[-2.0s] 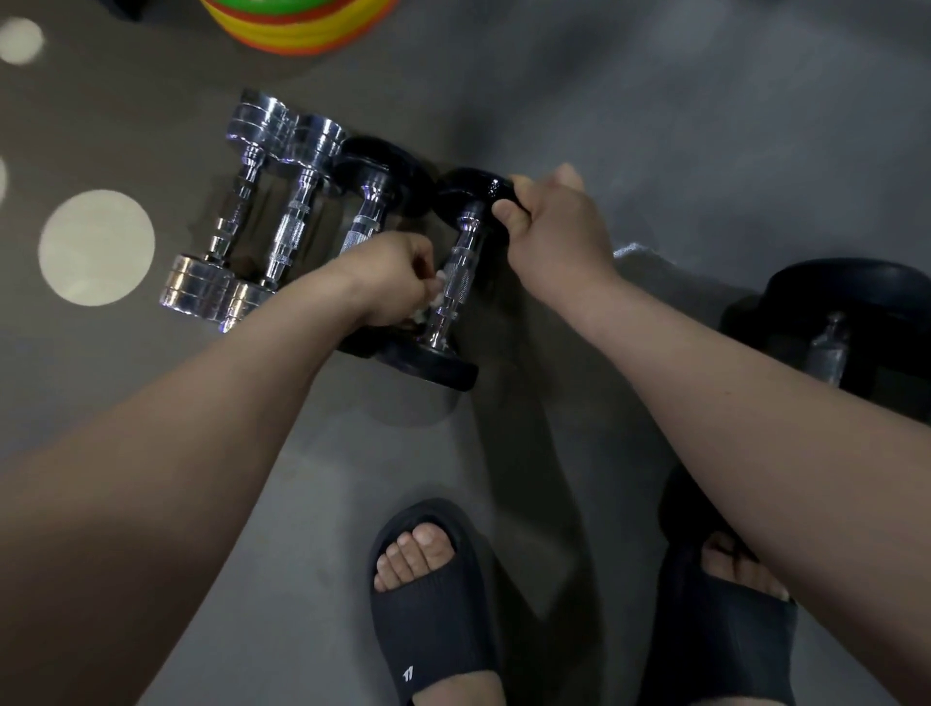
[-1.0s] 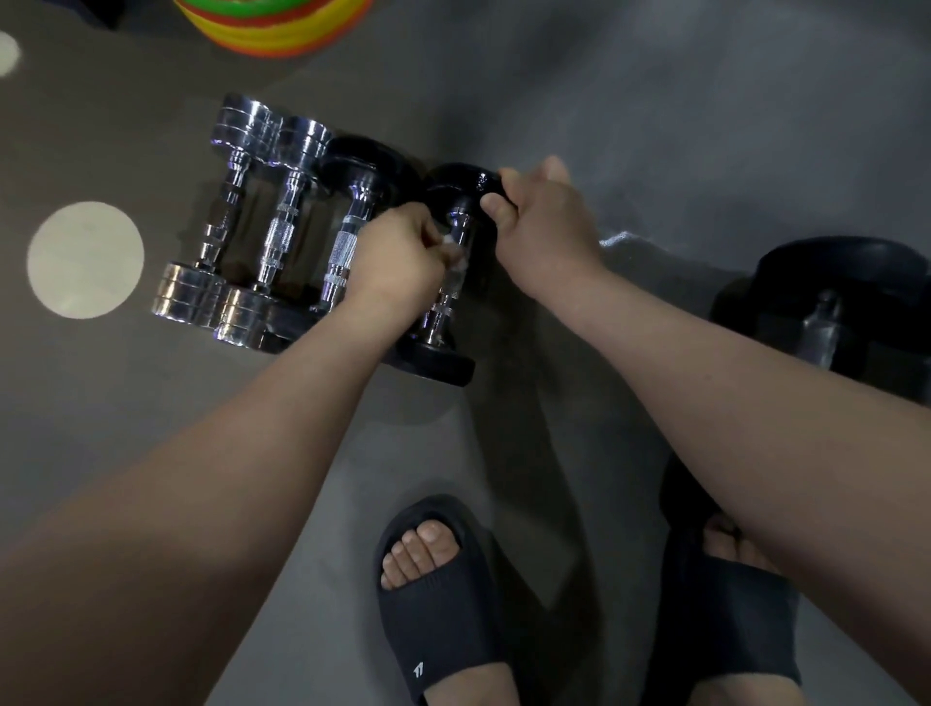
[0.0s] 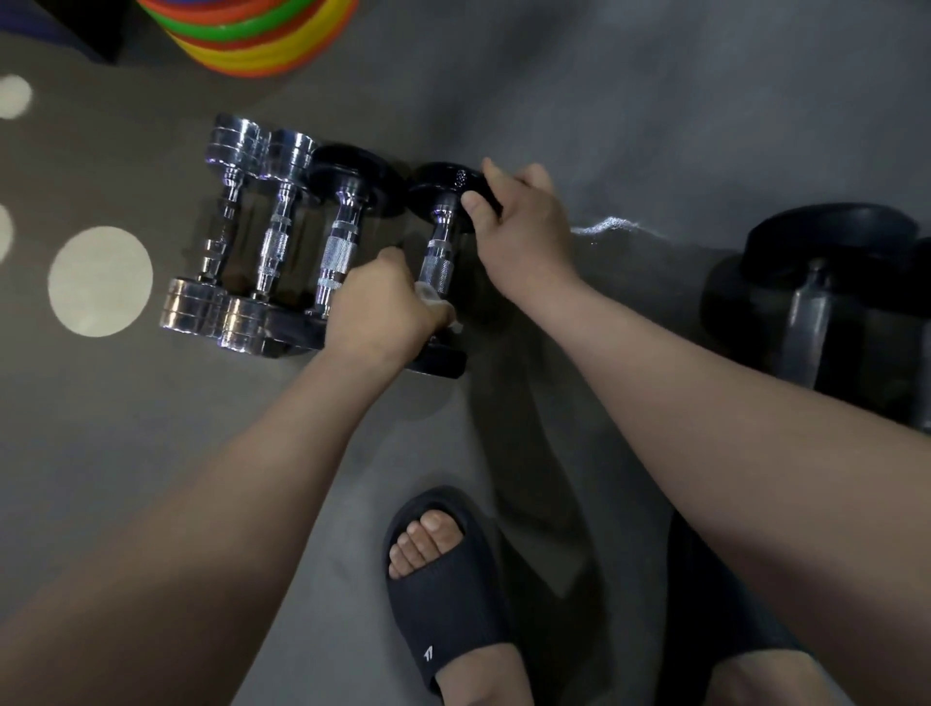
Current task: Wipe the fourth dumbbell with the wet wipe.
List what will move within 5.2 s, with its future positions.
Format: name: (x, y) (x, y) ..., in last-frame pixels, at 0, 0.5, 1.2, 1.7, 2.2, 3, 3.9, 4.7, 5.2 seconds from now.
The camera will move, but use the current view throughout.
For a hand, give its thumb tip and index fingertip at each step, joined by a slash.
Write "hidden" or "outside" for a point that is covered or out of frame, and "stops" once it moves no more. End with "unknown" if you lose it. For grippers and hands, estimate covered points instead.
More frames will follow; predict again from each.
white wet wipe: (435, 303) (426, 315) (422, 300) (426, 316) (425, 322) (468, 317) (443, 285) (439, 273) (448, 234)
left hand: (452, 310)/(405, 289) (398, 308)/(411, 291) (431, 305)/(417, 291) (405, 312)/(408, 301) (400, 317)/(398, 323) (400, 318)/(398, 325) (412, 336)/(404, 332) stops
right hand: (475, 192)/(490, 162) (457, 315)/(452, 306) (439, 305)/(430, 301) (433, 312)/(445, 309) (430, 314)/(445, 319) (479, 302)/(484, 298) (441, 274)/(459, 284) (441, 279)/(440, 273) (452, 238)/(445, 231)

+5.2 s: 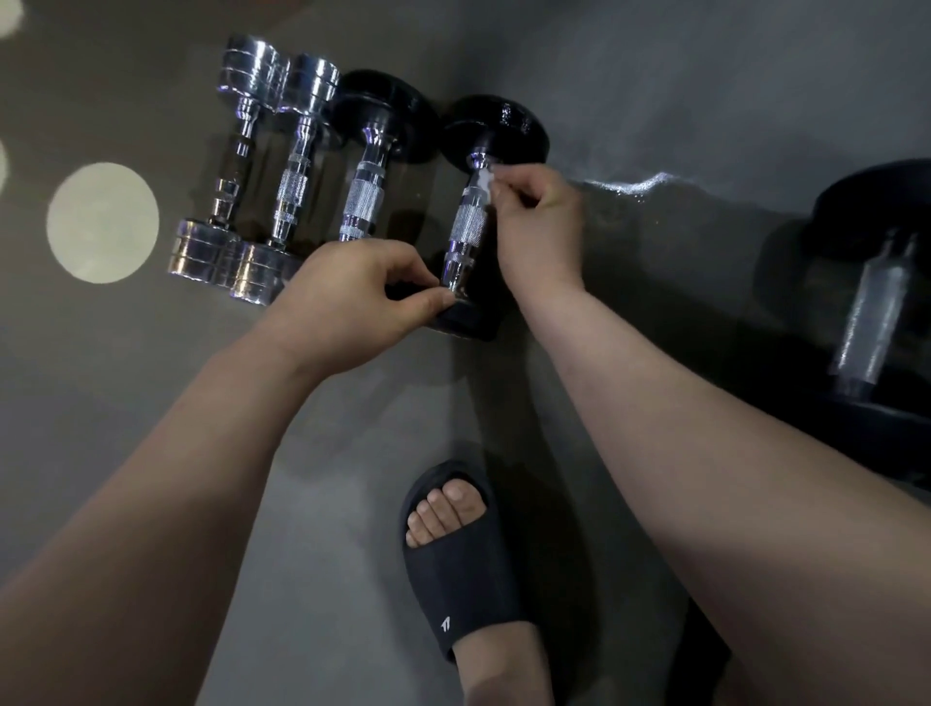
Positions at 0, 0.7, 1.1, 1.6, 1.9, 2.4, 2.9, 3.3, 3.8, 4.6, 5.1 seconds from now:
white wet wipe: (487, 181) (488, 181) (480, 171) (449, 199) (469, 179) (467, 190) (464, 278) (468, 277) (472, 223) (485, 202) (491, 284)
right hand: (492, 185)/(484, 176) (483, 196)/(487, 190) (481, 164)/(489, 172) (471, 206)/(462, 210) (483, 177)/(472, 181) (481, 190)/(469, 183) (480, 291)/(481, 286) (469, 279)/(478, 271) (492, 211)/(498, 206) (489, 198)/(484, 193) (513, 281)/(506, 265)

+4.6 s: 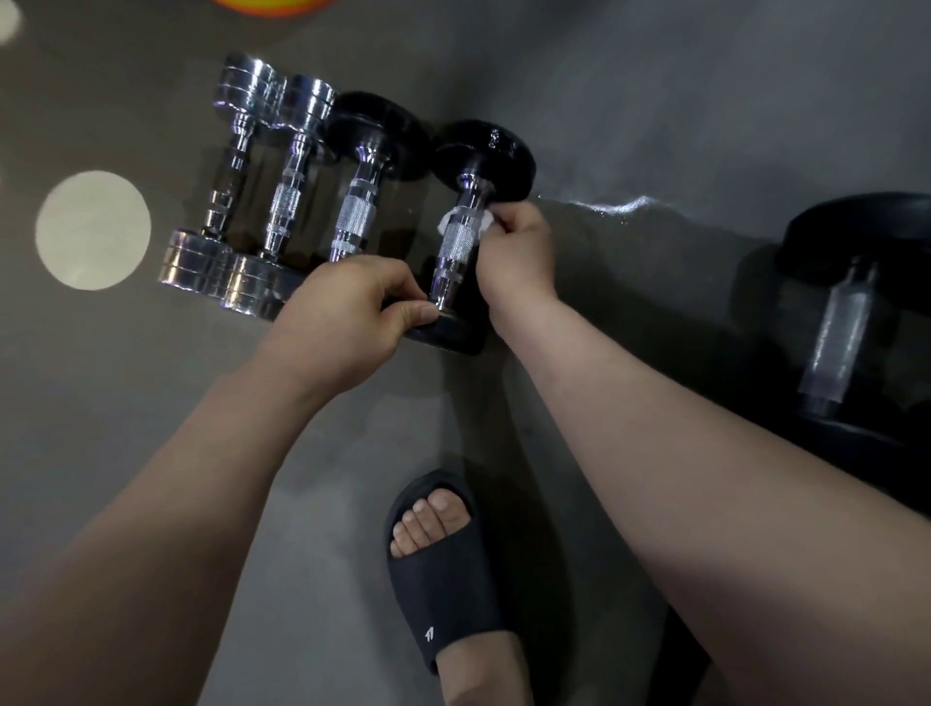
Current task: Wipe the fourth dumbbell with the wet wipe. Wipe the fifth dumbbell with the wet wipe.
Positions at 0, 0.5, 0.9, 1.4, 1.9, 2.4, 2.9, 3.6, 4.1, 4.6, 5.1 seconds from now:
white wet wipe: (474, 221) (478, 301) (717, 319) hidden hidden outside outside outside outside outside outside
left hand: (431, 303)/(423, 302) (429, 309)/(417, 295) (719, 329)/(675, 290) unknown
right hand: (479, 218)/(474, 213) (500, 299)/(494, 283) (719, 315)/(730, 314) unknown

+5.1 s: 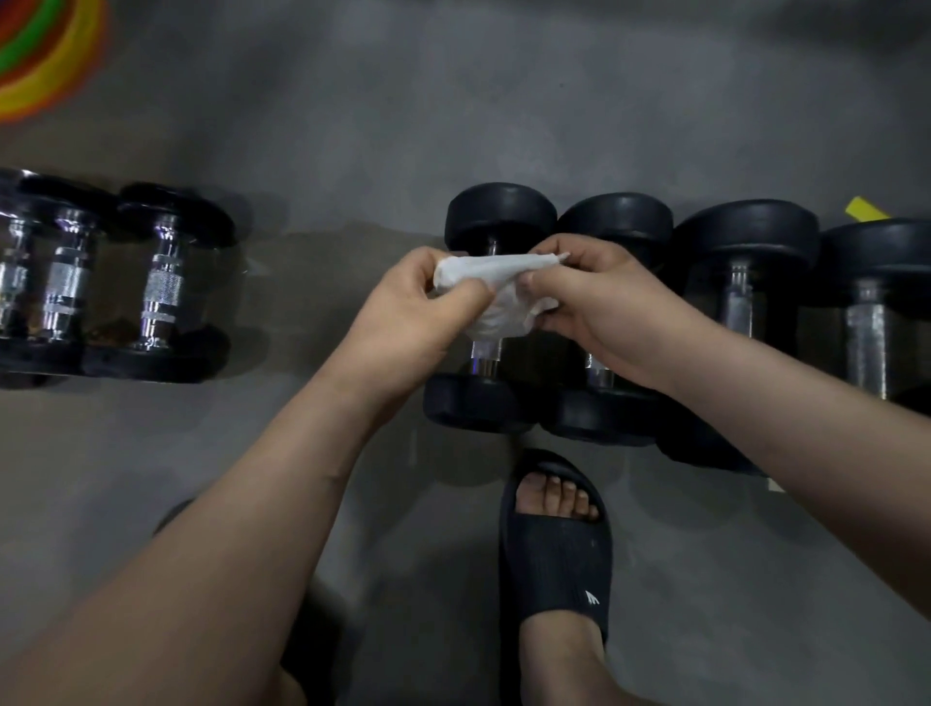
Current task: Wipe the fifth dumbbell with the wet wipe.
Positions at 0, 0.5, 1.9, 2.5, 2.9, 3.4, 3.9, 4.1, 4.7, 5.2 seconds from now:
white wet wipe: (500, 288) (493, 284) (490, 315) (493, 301) (490, 300) (518, 306) (501, 296) (500, 270) (499, 257) (497, 259)
left hand: (486, 283)/(481, 287) (458, 270)/(470, 281) (473, 312)/(472, 301) (473, 352)/(456, 346) (490, 400)/(471, 368) stops
right hand: (520, 286)/(520, 280) (515, 291)/(505, 266) (493, 341)/(493, 301) (513, 298)/(495, 291) (501, 294)/(486, 278) (505, 306)/(507, 302) (495, 302)/(494, 289) (510, 267)/(501, 253) (491, 266)/(511, 272) (511, 265)/(506, 260)

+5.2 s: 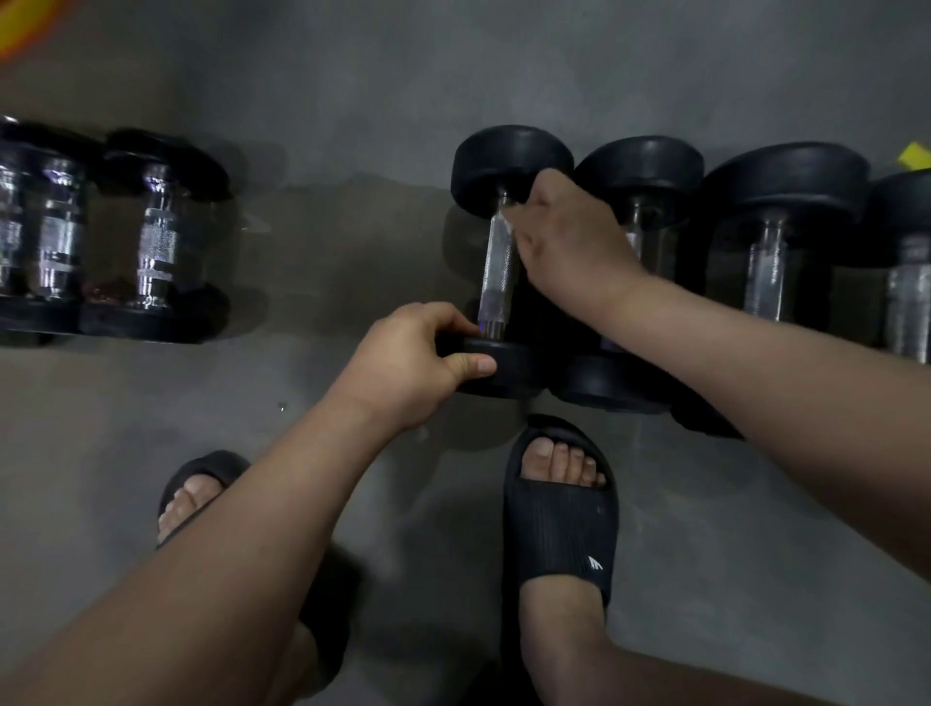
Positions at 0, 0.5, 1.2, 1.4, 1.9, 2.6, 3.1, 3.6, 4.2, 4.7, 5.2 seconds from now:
white wet wipe: (506, 213) (495, 249) (507, 236) (509, 214) (513, 238) (496, 283) (477, 328) (466, 325) (469, 294) (469, 286) (466, 220)
black rubber dumbbell with steel handle: (498, 266) (498, 265) (498, 267) (499, 267) (496, 266) (483, 263) (482, 263) (468, 260) stops
left hand: (491, 362)/(478, 335) (489, 362)/(477, 335) (490, 361)/(476, 333) (490, 361)/(477, 334) (487, 359)/(477, 336) (449, 356)/(451, 332) (446, 355)/(448, 329) (450, 344)/(442, 325) (455, 346)/(435, 329) (455, 346)/(438, 333) (460, 347)/(444, 339)
right hand: (522, 220)/(517, 215) (494, 261)/(508, 259) (520, 237)/(504, 230) (521, 216)/(513, 218) (515, 234)/(502, 230) (494, 280)/(479, 275) (488, 333)/(465, 338) (474, 330)/(452, 329) (468, 293)/(453, 292) (472, 286)/(459, 284) (469, 221)/(483, 228)

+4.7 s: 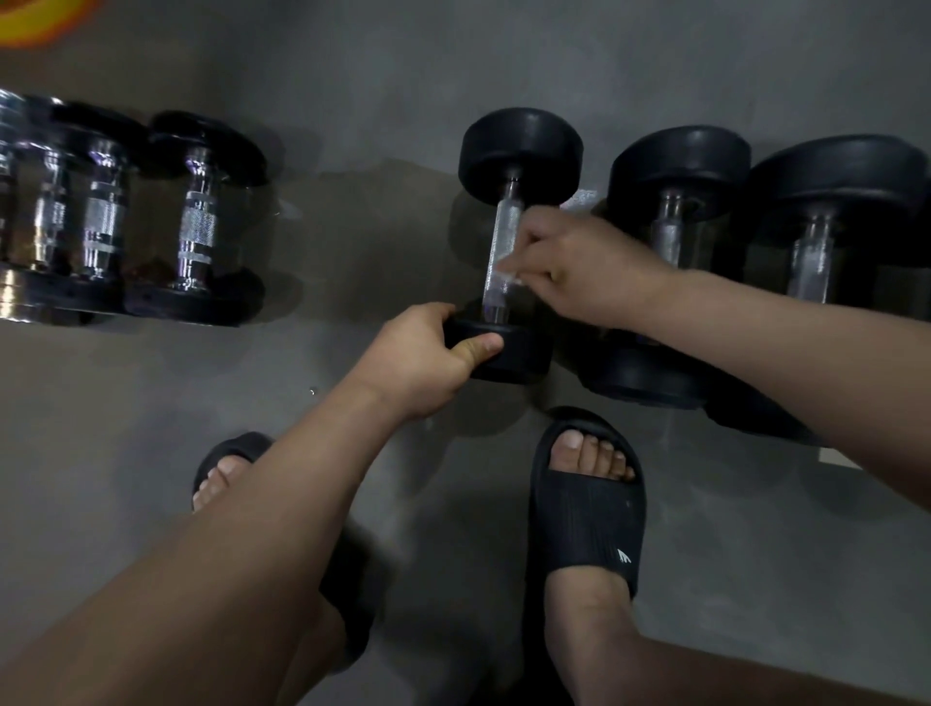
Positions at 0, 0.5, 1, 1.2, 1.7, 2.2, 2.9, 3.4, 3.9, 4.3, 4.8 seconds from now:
white wet wipe: (508, 275) (506, 209) (511, 187) (514, 188) (540, 209) (520, 216) (511, 212) (498, 260) (495, 194) (486, 212) (478, 274)
black rubber dumbbell with steel handle: (505, 249) (503, 251) (505, 253) (505, 253) (506, 252) (505, 252) (504, 251) (501, 251) (485, 249) stops
left hand: (492, 335)/(474, 322) (498, 336)/(480, 327) (500, 335)/(473, 320) (502, 335)/(478, 324) (495, 334)/(468, 315) (497, 334)/(470, 315) (493, 336)/(470, 314) (486, 334)/(464, 310) (457, 331)/(434, 315) (476, 340)/(440, 344) (481, 341)/(439, 329)
right hand: (511, 275)/(497, 273) (510, 210)/(522, 217) (519, 186)/(530, 189) (517, 188)/(527, 198) (537, 218)/(541, 224) (536, 207)/(521, 205) (518, 221)/(521, 231) (513, 274)/(509, 277) (486, 193)/(509, 208) (489, 218)/(496, 225) (481, 285)/(475, 288)

